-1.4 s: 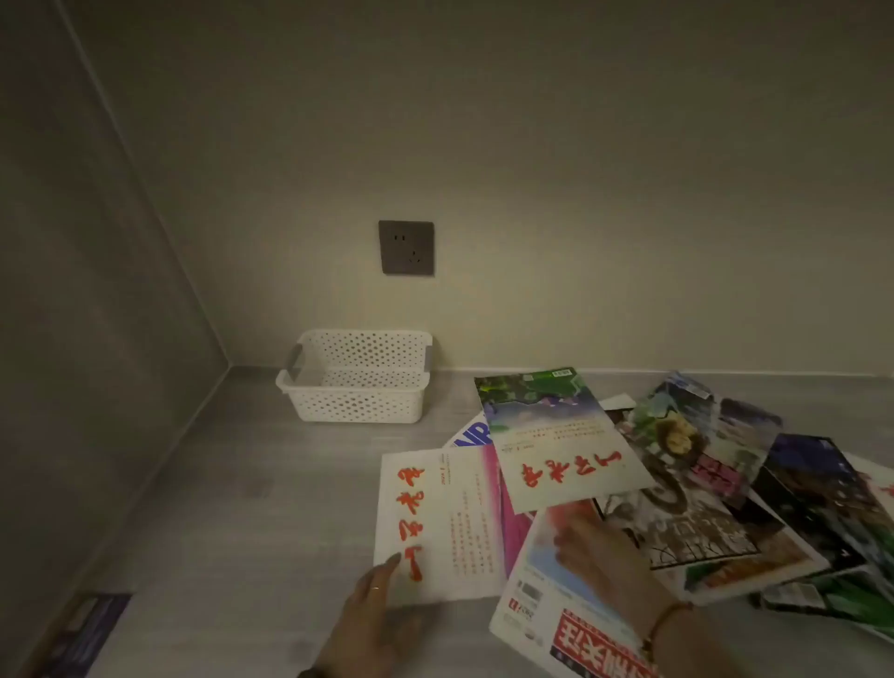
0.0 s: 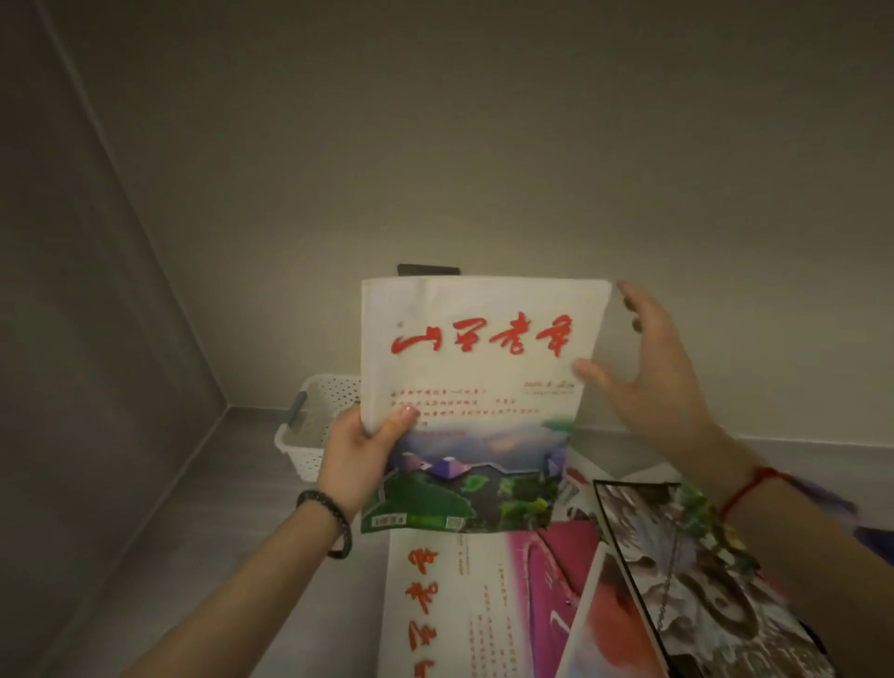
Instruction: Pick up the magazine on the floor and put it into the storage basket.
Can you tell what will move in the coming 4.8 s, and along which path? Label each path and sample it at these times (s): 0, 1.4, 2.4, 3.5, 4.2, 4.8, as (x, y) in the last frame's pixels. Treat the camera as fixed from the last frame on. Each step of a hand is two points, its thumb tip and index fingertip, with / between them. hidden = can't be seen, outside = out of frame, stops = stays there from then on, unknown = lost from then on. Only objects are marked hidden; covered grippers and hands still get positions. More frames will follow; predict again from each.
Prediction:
white magazine with green landscape cover: (476, 404) (374, 349) (430, 334) stops
magazine with woman in blue and pink title: (712, 520) (712, 520) (745, 517) (636, 494) (390, 330) (372, 362)
left hand: (409, 406)/(409, 401) (318, 349)/(297, 346) (610, 583)/(594, 567) (639, 440)/(642, 437) (311, 305)/(323, 302) (316, 348)/(304, 350)
right hand: (571, 362)/(606, 293) (438, 364)/(447, 361) (768, 626)/(782, 602) (668, 385)/(664, 386) (430, 353)/(428, 351) (408, 375)/(411, 378)

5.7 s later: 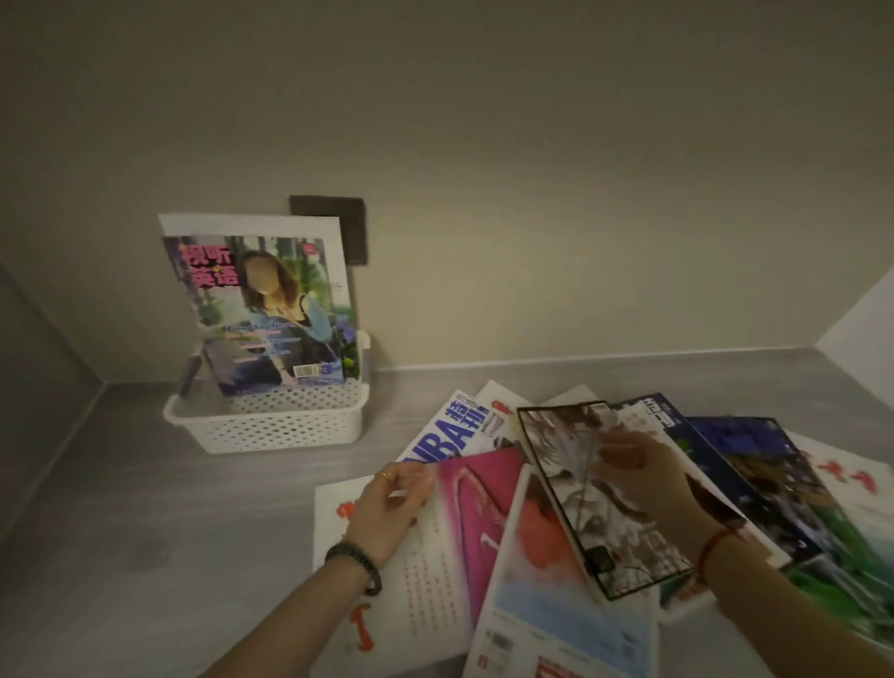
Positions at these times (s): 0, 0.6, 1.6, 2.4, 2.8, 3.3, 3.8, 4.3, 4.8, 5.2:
black-bordered magazine with girl and reaching hands: (601, 496) (631, 498) (502, 400) (275, 269) (281, 331) (277, 328) (253, 323) stops
Special Focus magazine with red and blue sunset cover: (559, 594) (559, 594) (559, 594) (559, 594) (559, 594) (559, 594) (559, 594) (580, 590) (615, 574) (565, 445)
left hand: (432, 474)/(429, 471) (590, 526)/(584, 536) (448, 426)/(429, 413) (181, 262)/(194, 264) (217, 332)/(211, 328) (219, 332)/(189, 341) (389, 466)/(381, 462) (530, 539)/(529, 535) (610, 512)/(610, 424) (500, 392)/(493, 380)
right hand: (590, 468)/(598, 442) (612, 592)/(618, 522) (576, 373)/(570, 363) (309, 284)/(317, 272) (318, 326)/(316, 323) (336, 329)/(329, 319) (519, 420)/(517, 401) (643, 586)/(647, 569) (613, 497)/(623, 516) (565, 396)/(558, 387)

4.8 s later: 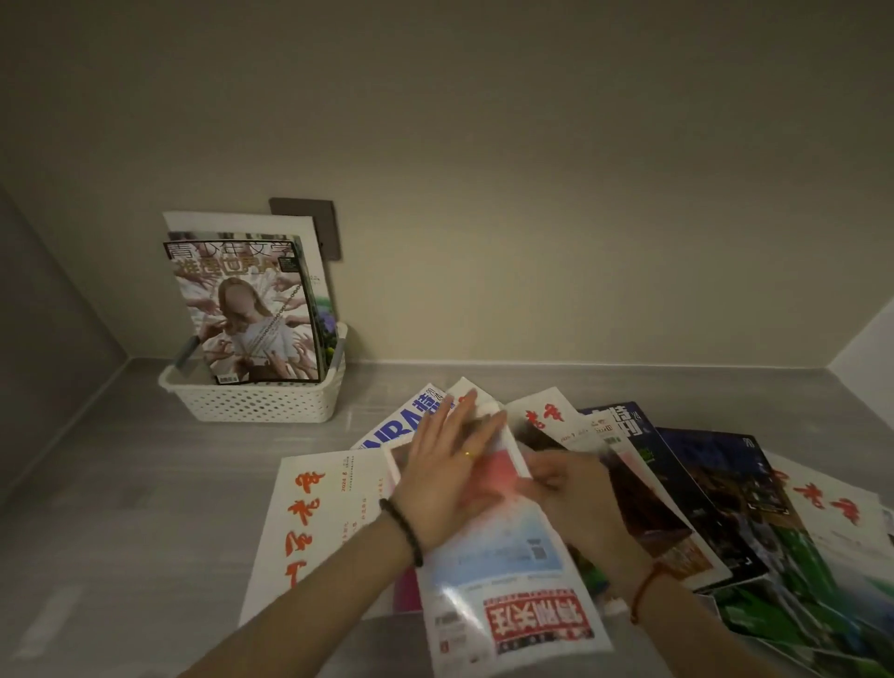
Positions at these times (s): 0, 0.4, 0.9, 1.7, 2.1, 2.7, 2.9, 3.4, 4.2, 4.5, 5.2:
Special Focus magazine with red and blue sunset cover: (496, 545) (444, 415) (292, 299) (252, 309) (262, 312) (264, 303) (264, 304) (253, 306) stops
white magazine with pink lake cover: (328, 531) (328, 531) (328, 531) (328, 531) (328, 531) (328, 531) (328, 531) (328, 531) (348, 528) (355, 512) (183, 257)
left hand: (505, 490)/(506, 406) (394, 365)/(398, 357) (192, 331)/(203, 330) (197, 316)/(191, 311) (217, 307)/(211, 298) (212, 292)/(212, 284) (216, 294)/(220, 293) (200, 401)/(201, 389) (364, 584)/(377, 597) (356, 552)/(343, 530) (153, 287)/(162, 259)
right hand: (511, 477)/(516, 495) (445, 371)/(439, 362) (330, 344)/(331, 334) (300, 321)/(307, 330) (301, 315)/(332, 301) (306, 299)/(317, 289) (303, 306)/(319, 297) (393, 412)/(396, 385) (416, 562)/(411, 509) (407, 543)/(408, 508) (316, 294)/(320, 280)

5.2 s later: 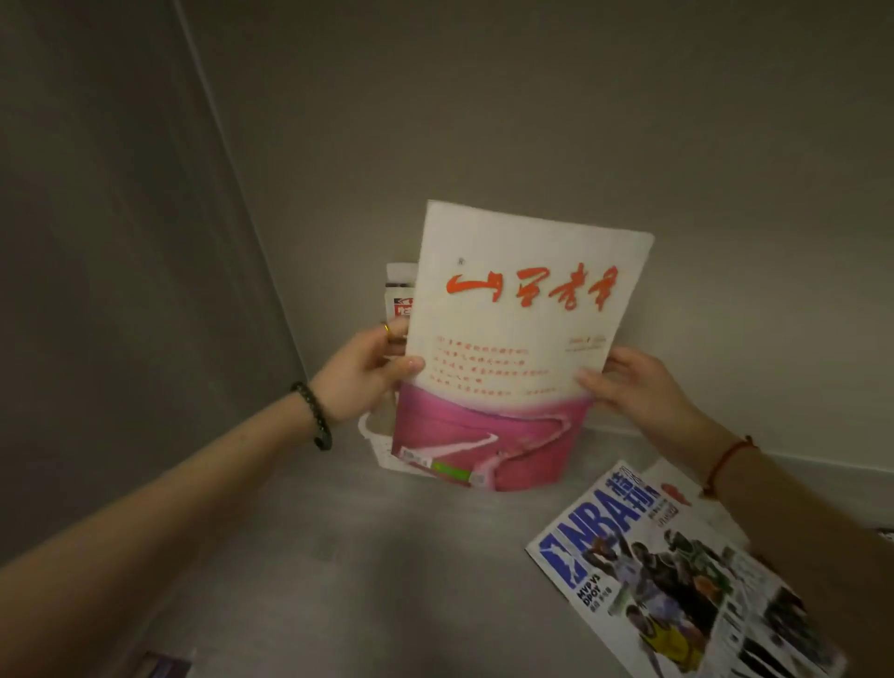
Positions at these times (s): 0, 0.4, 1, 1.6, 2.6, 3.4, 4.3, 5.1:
white magazine with pink lake cover: (510, 352) (451, 310) (445, 334) (478, 376) (478, 376) (478, 376) hidden hidden
white NBA magazine: (677, 587) (677, 587) (677, 587) (677, 587) (649, 592) (492, 313) (466, 359) (429, 339)
white magazine with autumn forest cover: (677, 492) (677, 492) (677, 492) (677, 492) (677, 492) (677, 492) (677, 492) (687, 598)
left hand: (422, 358)/(444, 334) (387, 318)/(388, 311) (396, 347)/(384, 346) (501, 473)/(495, 478) (643, 607)/(614, 557) (398, 309)/(398, 295) (402, 355)/(386, 355) (638, 576)/(643, 603)
right hand: (571, 374)/(569, 355) (521, 331)/(519, 331) (514, 356)/(519, 354) (696, 490)/(693, 466) (766, 654)/(754, 582) (565, 327)/(563, 322) (522, 363)/(531, 362) (791, 595)/(779, 561)

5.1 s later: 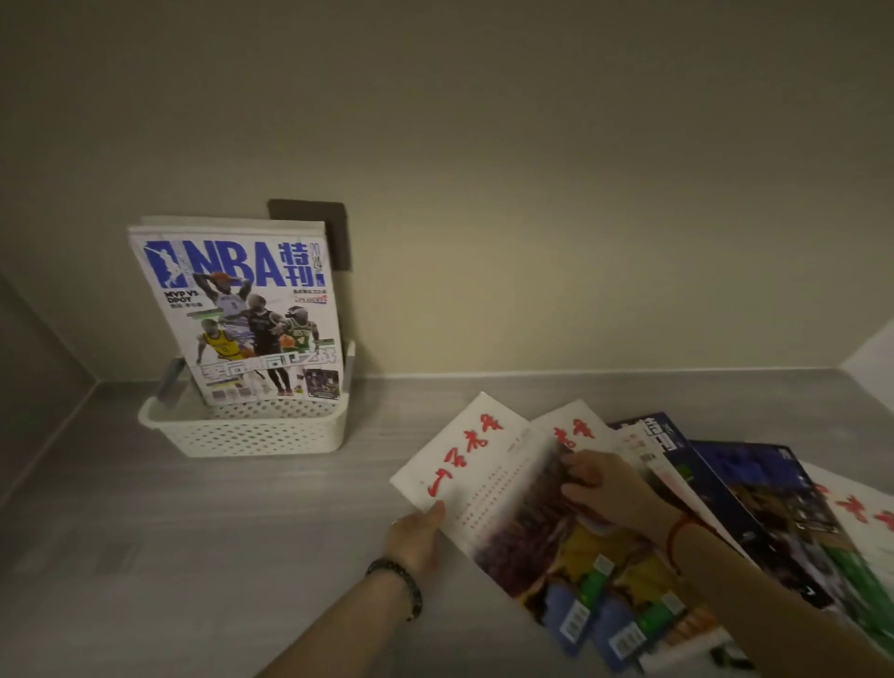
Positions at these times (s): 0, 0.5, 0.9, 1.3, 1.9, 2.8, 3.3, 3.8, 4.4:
white magazine with autumn forest cover: (520, 510) (518, 513) (510, 455) (371, 315) (269, 313) (248, 322) stops
white magazine with autumn forest cover: (629, 538) (629, 538) (629, 538) (629, 538) (629, 538) (629, 538) (609, 526) (634, 528) (541, 429)
left hand: (442, 502)/(449, 525) (503, 522)/(493, 505) (457, 465)/(458, 426) (239, 339)/(238, 320) (162, 320)/(163, 315) (263, 372)/(247, 377) (486, 486)/(493, 504) (572, 510)/(567, 508) (471, 443)/(471, 403)
right hand: (563, 485)/(559, 459) (570, 554)/(559, 496) (564, 433)/(570, 397) (439, 323)/(438, 320) (314, 301)/(311, 301) (409, 385)/(410, 374) (602, 525)/(603, 489) (651, 583)/(631, 533) (605, 427)/(599, 414)

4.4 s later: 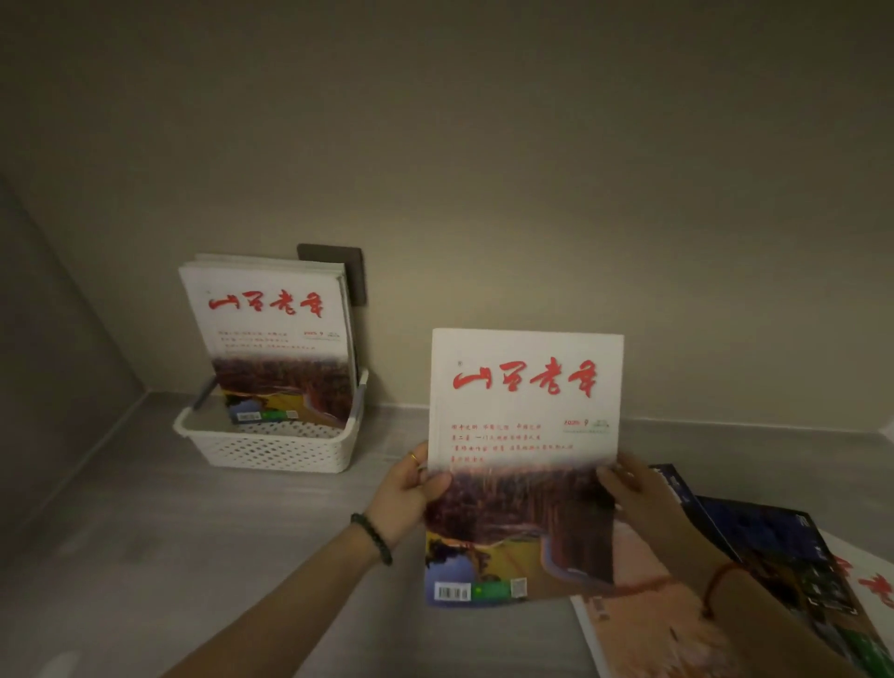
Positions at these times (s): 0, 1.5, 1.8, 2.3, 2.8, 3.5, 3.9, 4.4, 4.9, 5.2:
white magazine with autumn forest cover: (522, 467) (282, 351) (278, 353) (278, 353) (278, 353) (278, 353) (278, 353) (278, 353) (298, 298) (297, 296)
Special Focus magazine with peach field cover: (650, 608) (650, 608) (650, 608) (650, 608) (629, 594) (438, 459) (307, 336) (294, 374) (310, 373) (305, 369)
left hand: (451, 473)/(455, 435) (218, 358)/(194, 363) (277, 395)/(263, 399) (536, 531)/(543, 564) (606, 575)/(599, 565) (395, 451)/(401, 418) (197, 338)/(192, 320) (212, 365)/(200, 357) (244, 346)/(235, 330) (245, 346)/(231, 329)
right hand: (590, 471)/(584, 458) (348, 365)/(350, 363) (413, 436)/(412, 429) (656, 602)/(662, 572) (683, 634)/(683, 584) (476, 435)/(460, 427) (346, 343)/(347, 338) (319, 361)/(320, 365) (325, 355)/(342, 335) (325, 352)/(336, 332)

